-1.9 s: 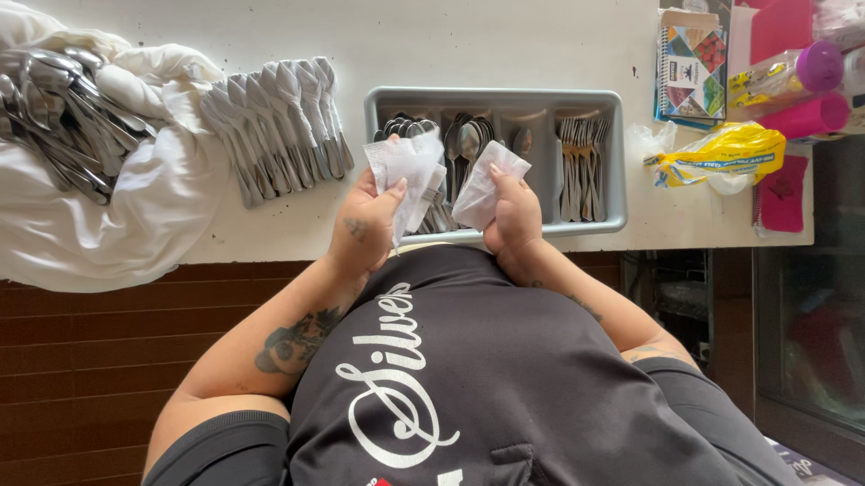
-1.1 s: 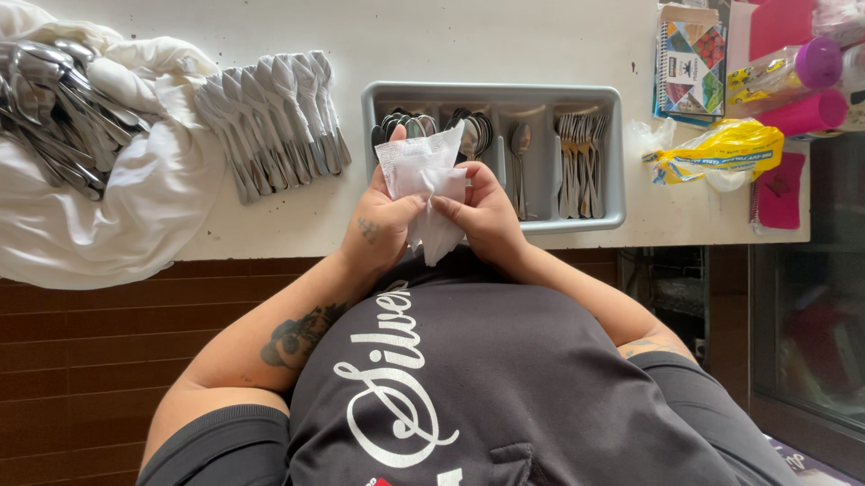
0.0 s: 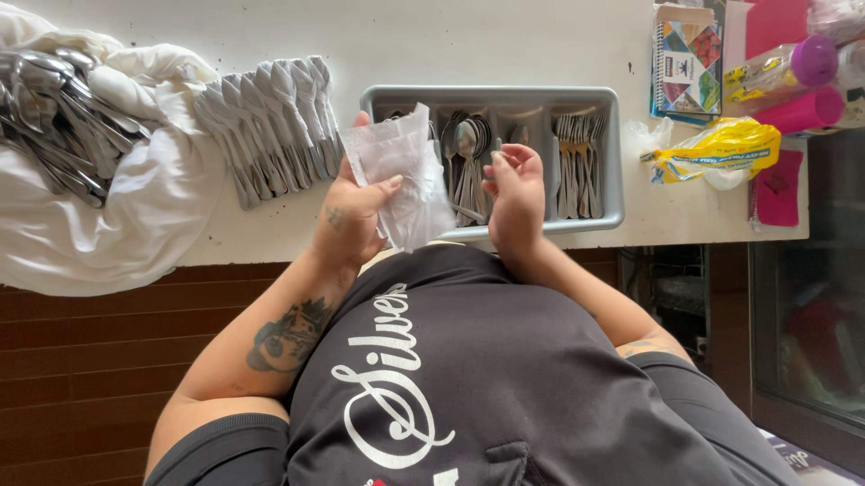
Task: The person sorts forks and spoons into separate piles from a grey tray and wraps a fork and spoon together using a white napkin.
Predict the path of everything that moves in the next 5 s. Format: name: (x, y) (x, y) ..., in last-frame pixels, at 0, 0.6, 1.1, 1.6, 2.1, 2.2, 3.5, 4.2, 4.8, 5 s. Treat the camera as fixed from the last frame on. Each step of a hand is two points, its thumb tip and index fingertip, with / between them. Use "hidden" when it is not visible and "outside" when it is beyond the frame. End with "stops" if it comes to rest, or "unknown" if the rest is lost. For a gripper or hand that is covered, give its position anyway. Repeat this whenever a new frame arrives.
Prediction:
white paper napkin: (403, 175) (317, 137) (362, 176) (382, 171) (382, 176) (382, 178) (444, 132) (532, 141) (485, 158) (465, 168)
metal spoon: hidden hidden hidden (576, 134) (604, 153) (604, 152) (448, 197) (483, 227) (461, 222) (458, 223)
metal fork: hidden hidden hidden hidden hidden (591, 154) (451, 203) (481, 233) (461, 228) (458, 228)
left hand: (393, 185)/(368, 117) (321, 165)/(281, 87) (351, 185)/(334, 129) (370, 182)/(369, 135) (375, 178)/(376, 136) (375, 177)/(373, 135) (431, 145)/(446, 122) (517, 167)/(554, 30) (461, 180)/(477, 41) (472, 183)/(474, 45)
right hand: (499, 154)/(504, 145) (472, 177)/(480, 166) (475, 174)/(482, 175) (570, 150)/(573, 151) (587, 177)/(597, 178) (588, 175)/(596, 180) (462, 224)/(455, 200) (560, 156)/(589, 133) (499, 160)/(511, 136) (492, 185)/(503, 168)

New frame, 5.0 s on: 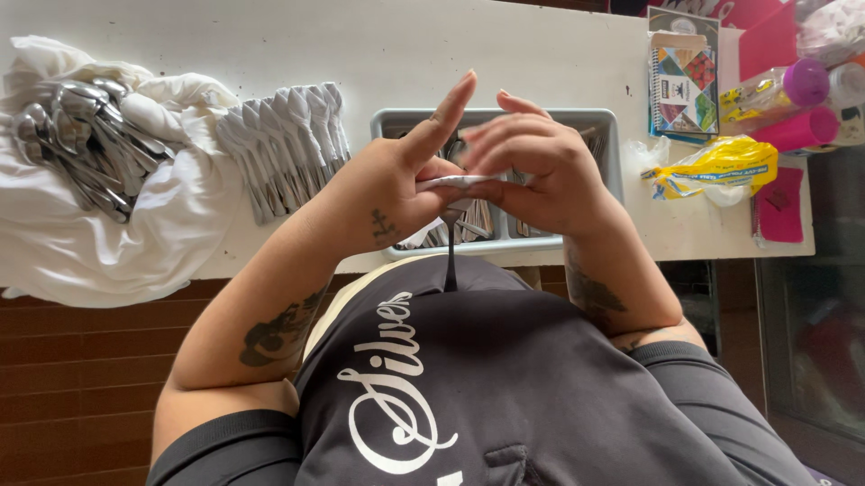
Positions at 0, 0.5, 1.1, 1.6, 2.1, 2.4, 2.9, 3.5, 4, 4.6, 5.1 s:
white paper napkin: (457, 181) (446, 186) (437, 199) (407, 218) (441, 219) (438, 215) (436, 217) (385, 138) (415, 182) (391, 159) (372, 143)
metal spoon: (450, 232) (430, 232) (441, 238) (444, 233) (444, 232) (448, 230) (442, 230) (409, 164) (427, 205) (399, 168) (394, 152)
metal fork: (450, 236) (431, 238) (443, 242) (444, 238) (445, 238) (449, 235) (443, 235) (414, 169) (430, 210) (412, 179) (398, 156)
left hand: (463, 194)/(461, 67) (406, 187)/(418, 75) (433, 193)/(427, 85) (386, 160)/(455, 172) (439, 195)/(451, 191) (410, 273)/(427, 248) (436, 197)/(451, 184) (348, 112)/(365, 104) (404, 155)/(421, 157) (376, 130)/(400, 118) (356, 120)/(369, 101)
right hand: (483, 197)/(493, 180) (451, 208)/(447, 202) (438, 194)/(439, 162) (443, 174)/(460, 171) (442, 180)/(461, 175) (445, 183)/(470, 170) (440, 192)/(447, 171) (437, 188)/(433, 209) (443, 171)/(446, 127) (412, 190)/(393, 155) (429, 184)/(429, 163)

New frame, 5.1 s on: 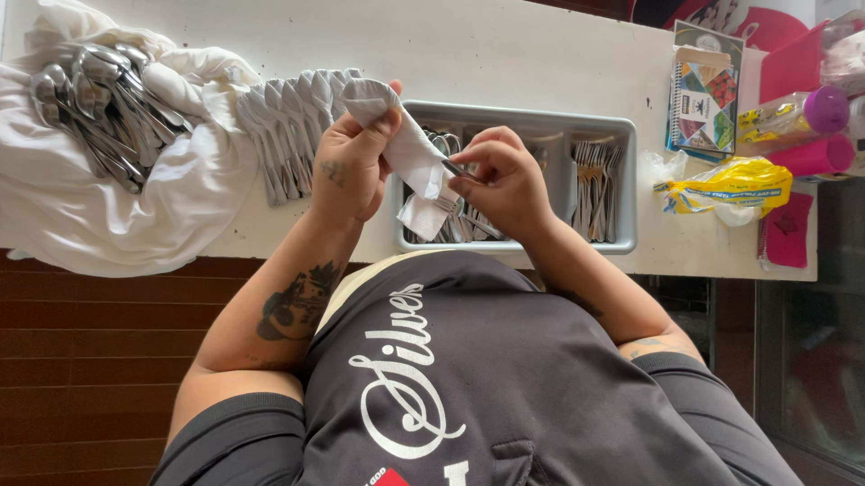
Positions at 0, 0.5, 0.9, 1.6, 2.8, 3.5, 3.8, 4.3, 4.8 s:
white paper napkin: (400, 135) (401, 124) (407, 119) (402, 124) (405, 124) (399, 123) (409, 133) (422, 133) (426, 143)
metal spoon: (420, 146) (422, 145) (427, 140) (430, 153) (438, 158) (431, 158) (438, 166) (451, 171) (452, 178)
metal fork: (424, 150) (427, 150) (431, 144) (434, 159) (441, 162) (434, 161) (440, 171) (451, 175) (453, 183)
left hand: (387, 111)/(400, 94) (395, 111)/(411, 106) (403, 124)/(395, 86) (414, 143)/(428, 133) (428, 145)/(439, 147) (427, 151)/(434, 154) (437, 161)/(445, 164) (448, 165)/(456, 169) (451, 177)/(460, 177)
right hand: (452, 181)/(454, 160) (462, 170)/(465, 198) (465, 168)/(462, 191) (479, 186)/(476, 223) (484, 193)/(481, 220) (465, 193)/(462, 192) (461, 206)/(458, 212) (475, 210)/(468, 208) (478, 216)/(473, 218)

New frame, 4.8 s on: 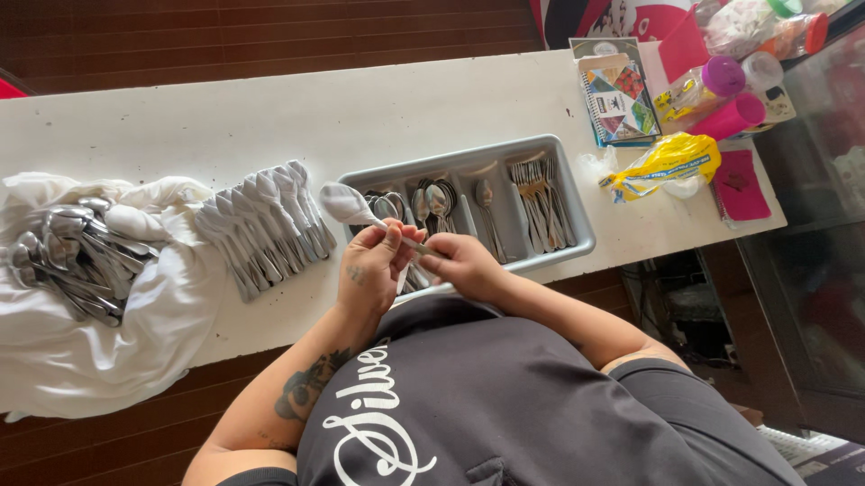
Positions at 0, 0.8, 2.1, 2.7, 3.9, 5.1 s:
white paper napkin: (353, 208) (343, 208) (256, 206) (231, 211) stops
metal spoon: (388, 231) (375, 229) (265, 231) (245, 236) stops
metal fork: (392, 234) (387, 228) (270, 233) hidden hidden hidden
left hand: (389, 229)/(397, 227) (392, 227)/(402, 227) (289, 227)/(265, 229) (369, 246)/(350, 207) (410, 274)/(400, 238) (405, 268)/(393, 232)
right hand: (423, 257)/(422, 259) (416, 252)/(413, 254) (451, 254)/(460, 227) (450, 264)/(460, 234) (452, 268)/(447, 244) (447, 265)/(443, 242)

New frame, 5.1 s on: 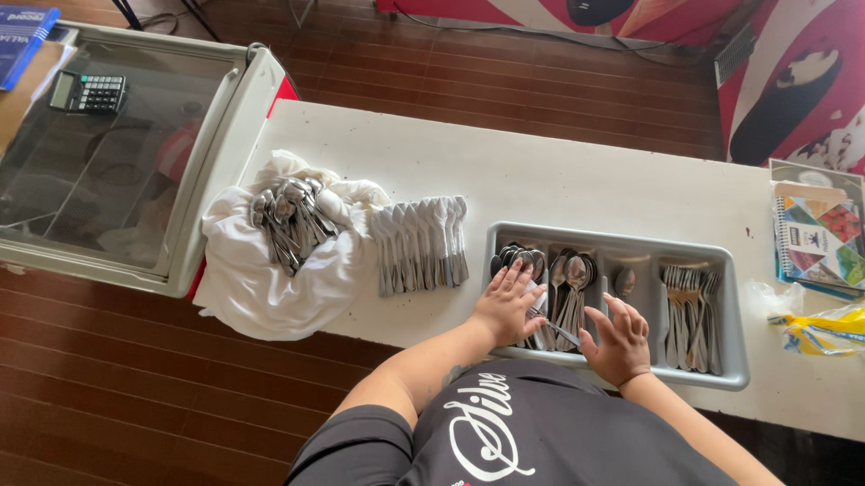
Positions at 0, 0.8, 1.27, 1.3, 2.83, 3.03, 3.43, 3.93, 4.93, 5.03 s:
left hand: (542, 322)/(541, 286) (537, 313)/(536, 279) (545, 300)/(546, 265) (547, 296)/(548, 264) unknown
right hand: (584, 336)/(587, 312) (578, 328)/(581, 311) (577, 328)/(580, 312) (578, 329)/(580, 313) outside outside outside outside outside outside

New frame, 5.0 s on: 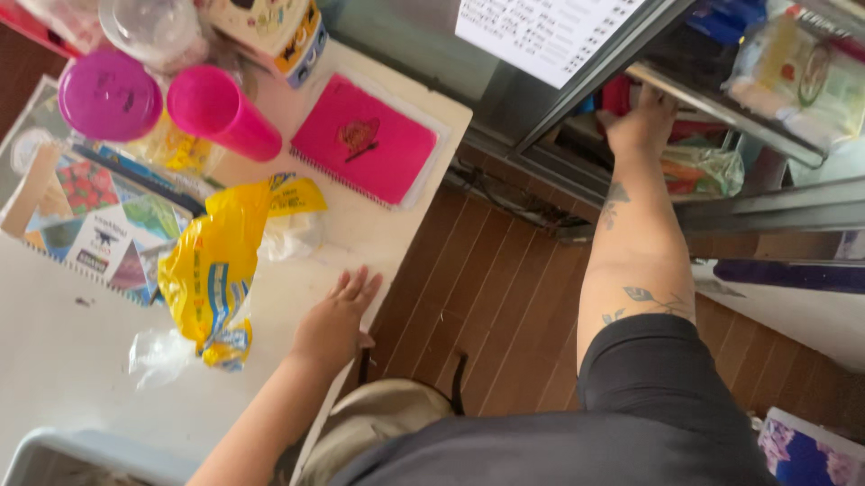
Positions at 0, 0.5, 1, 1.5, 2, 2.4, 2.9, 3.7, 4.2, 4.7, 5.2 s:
sliding glass fridge door with paper list: (520, 54) (520, 54) (520, 54) (520, 54) (520, 54) (513, 37) (576, 18) hidden hidden hidden hidden
red container lid with purple label: (624, 92) (634, 74) (665, 78) (662, 66) (651, 79) (651, 79) (651, 79) hidden hidden hidden hidden
small clear bag of reddish food: hidden hidden hidden (644, 105) (643, 150) (541, 130) (567, 103) (731, 329) outside outside outside
left hand: (369, 344)/(378, 274) (375, 334)/(382, 268) (379, 330)/(387, 265) (380, 324)/(384, 260) (380, 321)/(387, 256) (379, 316)/(385, 252) (383, 305)/(387, 240) outside outside outside outside
right hand: (604, 113)/(648, 74) (643, 92)/(659, 80) (641, 100)/(653, 86) (683, 90)/(686, 89) (685, 108)/(686, 93) (554, 72)/(537, 59) (568, 87)/(594, 73) (611, 189)/(632, 162) outside outside outside

